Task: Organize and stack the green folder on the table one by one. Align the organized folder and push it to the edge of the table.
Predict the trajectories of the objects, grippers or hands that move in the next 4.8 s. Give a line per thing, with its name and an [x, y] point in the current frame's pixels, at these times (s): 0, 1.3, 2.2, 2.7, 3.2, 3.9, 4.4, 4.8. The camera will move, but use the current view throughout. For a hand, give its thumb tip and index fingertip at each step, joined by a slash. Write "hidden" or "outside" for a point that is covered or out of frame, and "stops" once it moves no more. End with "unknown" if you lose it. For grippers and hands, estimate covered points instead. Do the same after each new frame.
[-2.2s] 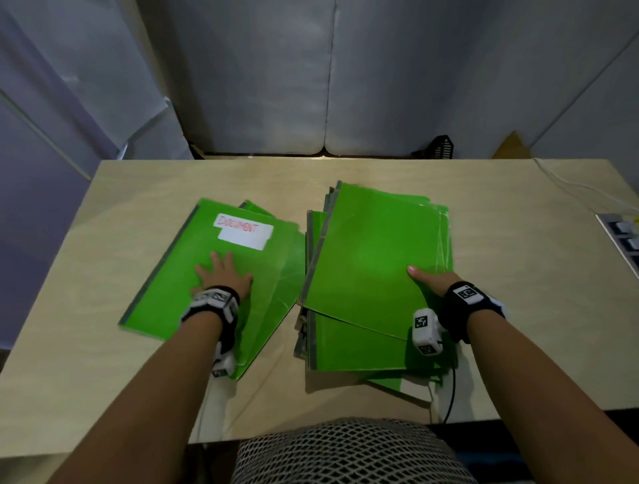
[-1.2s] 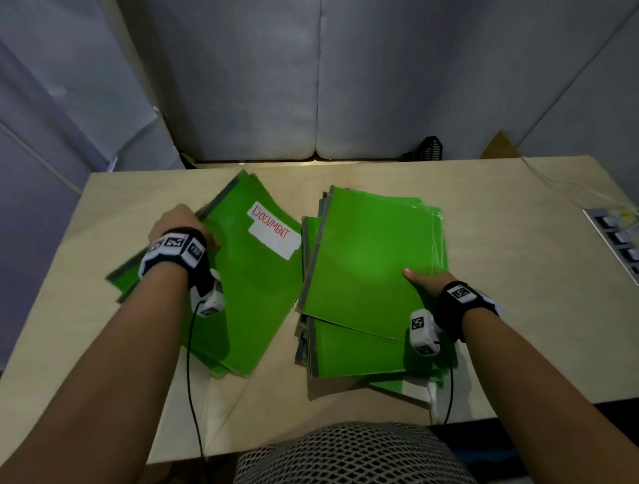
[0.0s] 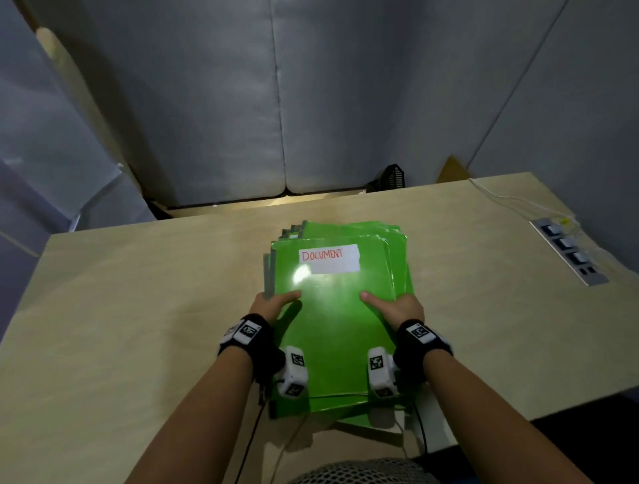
green folder labeled DOCUMENT: [332, 317] [281, 328] [282, 338] hidden hidden hidden hidden hidden
stack of green folders: [337, 317] [278, 334] [282, 338] [279, 326] [290, 281] [303, 209] [301, 216] [303, 215]
green folder labeled H.R: hidden [371, 300] [308, 285] [287, 320] [295, 290] [307, 247] [306, 257] [307, 257]
left hand: [300, 294]/[279, 302] [248, 317]/[217, 336] [246, 294]/[243, 318] [258, 319]/[226, 336] [255, 299]/[240, 282] [261, 265]/[246, 224] [214, 136]/[189, 152] [215, 133]/[225, 137]
right hand: [356, 291]/[388, 306] [386, 319]/[401, 312] [342, 270]/[359, 246] [314, 298]/[341, 287] [322, 265]/[345, 266] [344, 240]/[359, 215] [381, 124]/[376, 150] [389, 172]/[372, 176]

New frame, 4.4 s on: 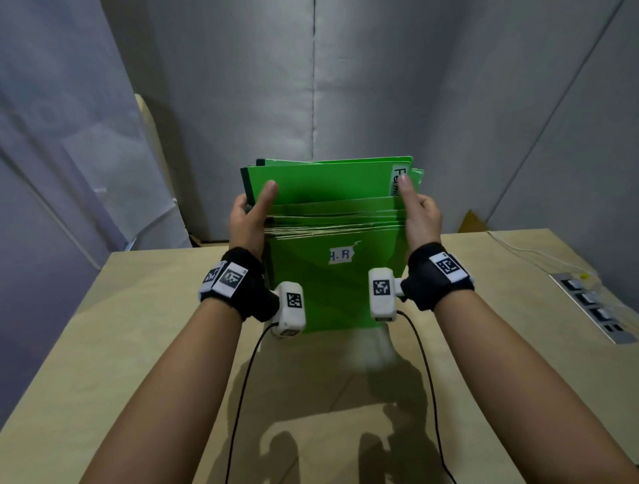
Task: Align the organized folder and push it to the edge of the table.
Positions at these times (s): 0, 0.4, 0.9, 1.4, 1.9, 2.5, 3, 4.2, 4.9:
stack of green folders: [334, 245] [336, 244] [335, 248] [336, 245] [334, 249] [338, 253] [338, 249] [449, 297] [445, 296]
green folder labeled H.R: [336, 279] [336, 280] [334, 281] [335, 277] [333, 278] [336, 284] [341, 268] [453, 302] [449, 299]
left hand: [277, 177]/[250, 188] [277, 175]/[283, 179] [271, 162]/[281, 186] [282, 198]/[280, 200] [294, 290]/[287, 259] [296, 312]/[287, 287] [303, 315]/[295, 293] [435, 318]/[415, 319] [430, 316]/[395, 308]
right hand: [405, 175]/[400, 196] [410, 214]/[396, 217] [402, 160]/[393, 181] [418, 193]/[413, 192] [366, 281]/[386, 260] [368, 306]/[393, 284] [383, 297]/[396, 283] [499, 316]/[507, 321] [490, 292]/[495, 295]

